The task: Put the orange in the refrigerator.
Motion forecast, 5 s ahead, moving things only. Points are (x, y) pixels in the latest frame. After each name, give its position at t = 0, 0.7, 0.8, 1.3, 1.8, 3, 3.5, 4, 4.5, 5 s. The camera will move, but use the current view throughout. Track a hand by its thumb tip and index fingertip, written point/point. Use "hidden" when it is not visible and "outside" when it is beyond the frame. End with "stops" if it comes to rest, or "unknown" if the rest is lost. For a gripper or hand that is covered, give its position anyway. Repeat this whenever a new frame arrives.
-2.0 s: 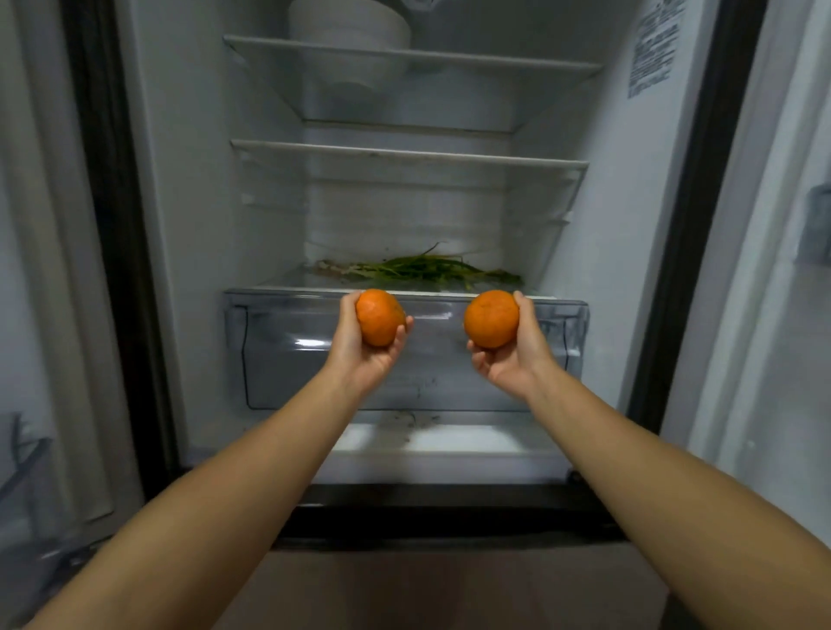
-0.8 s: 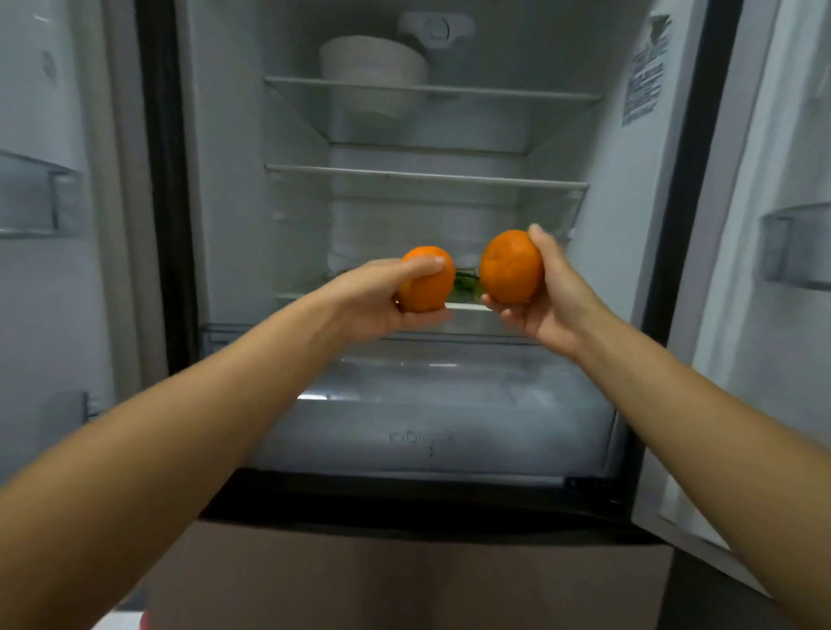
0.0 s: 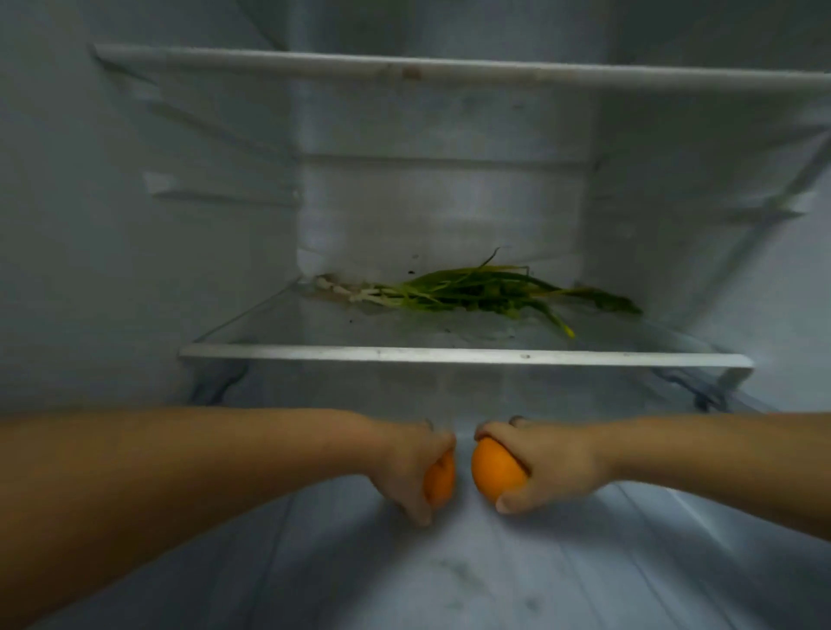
orange: (438, 477) (415, 472) stops
left hand: (432, 513)/(446, 452) (441, 415)/(412, 396) (422, 396)/(387, 393) unknown
right hand: (496, 502)/(477, 437) (513, 417)/(508, 408) (516, 400)/(512, 408) unknown

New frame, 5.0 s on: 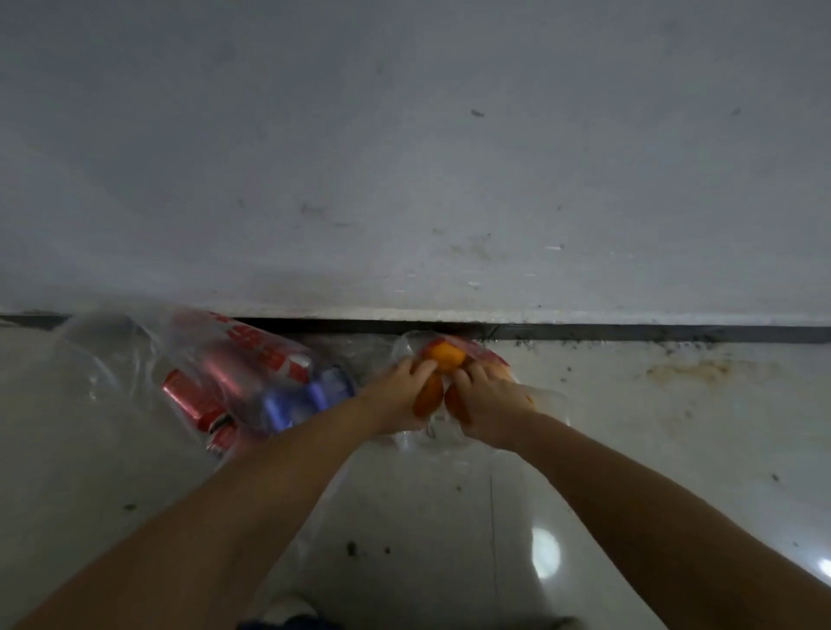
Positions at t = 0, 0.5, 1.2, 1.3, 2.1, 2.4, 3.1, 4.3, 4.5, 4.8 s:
orange: (427, 395) (363, 517) hidden hidden hidden hidden hidden hidden hidden hidden
orange: (458, 401) (629, 511) hidden hidden hidden hidden hidden hidden hidden hidden
left hand: (427, 417)/(432, 366) outside/(390, 352) unknown
right hand: (458, 416)/(450, 372) outside/(608, 365) unknown

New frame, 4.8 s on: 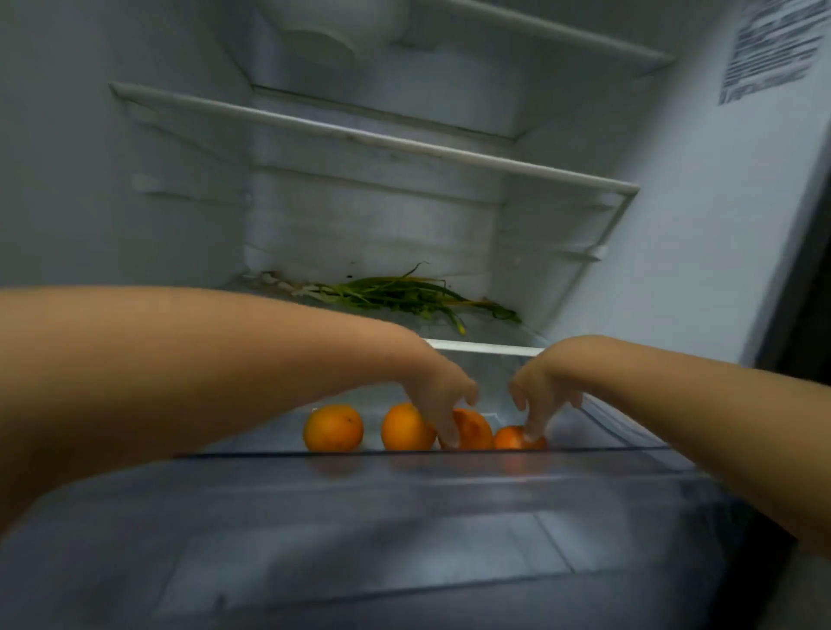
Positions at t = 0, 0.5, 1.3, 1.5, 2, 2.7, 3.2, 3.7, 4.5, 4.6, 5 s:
left hand: (462, 435)/(477, 388) (319, 563)/(323, 512) unknown
right hand: (521, 439)/(524, 406) (448, 526)/(463, 469) unknown

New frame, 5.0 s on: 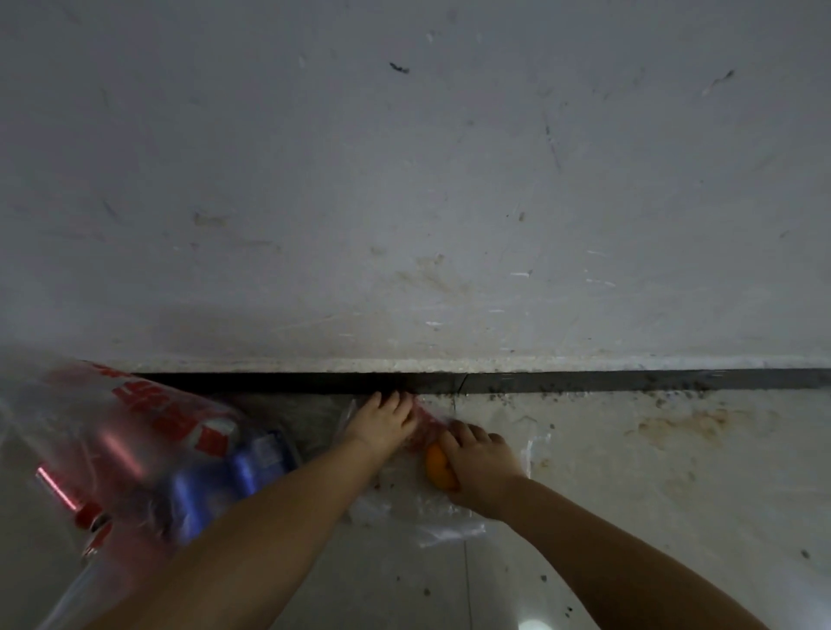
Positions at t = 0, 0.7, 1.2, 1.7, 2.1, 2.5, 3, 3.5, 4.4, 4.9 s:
orange: (401, 446) (408, 599) hidden hidden hidden hidden hidden hidden hidden hidden
orange: (443, 465) (576, 605) hidden hidden hidden hidden hidden hidden hidden hidden
left hand: (393, 422)/(418, 395) outside/(431, 485) unknown
right hand: (447, 486)/(438, 428) outside/(573, 500) unknown

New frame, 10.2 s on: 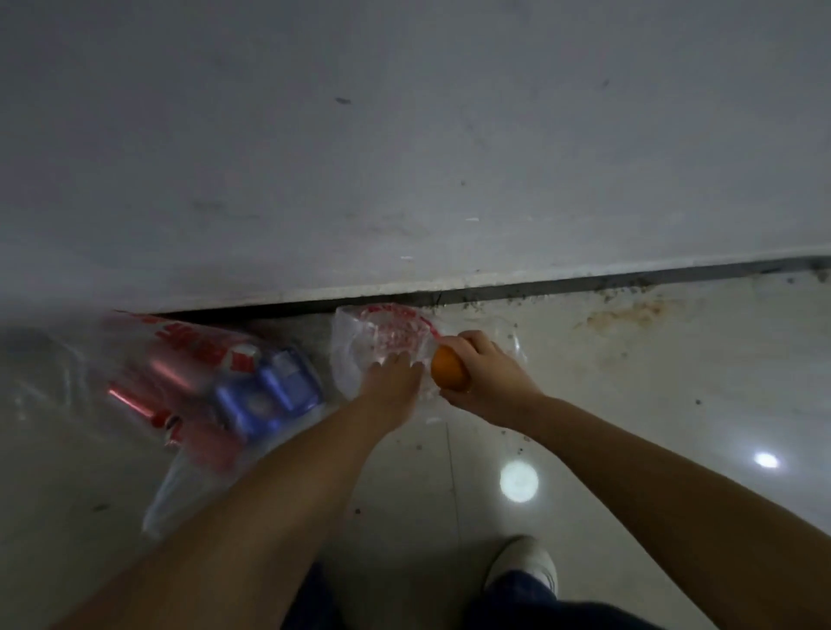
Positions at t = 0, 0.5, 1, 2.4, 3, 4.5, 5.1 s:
orange: (449, 368) (682, 551) hidden hidden hidden hidden hidden
left hand: (419, 383)/(421, 360) (334, 471)/(389, 396) unknown
right hand: (439, 395)/(437, 336) outside/(614, 379) unknown

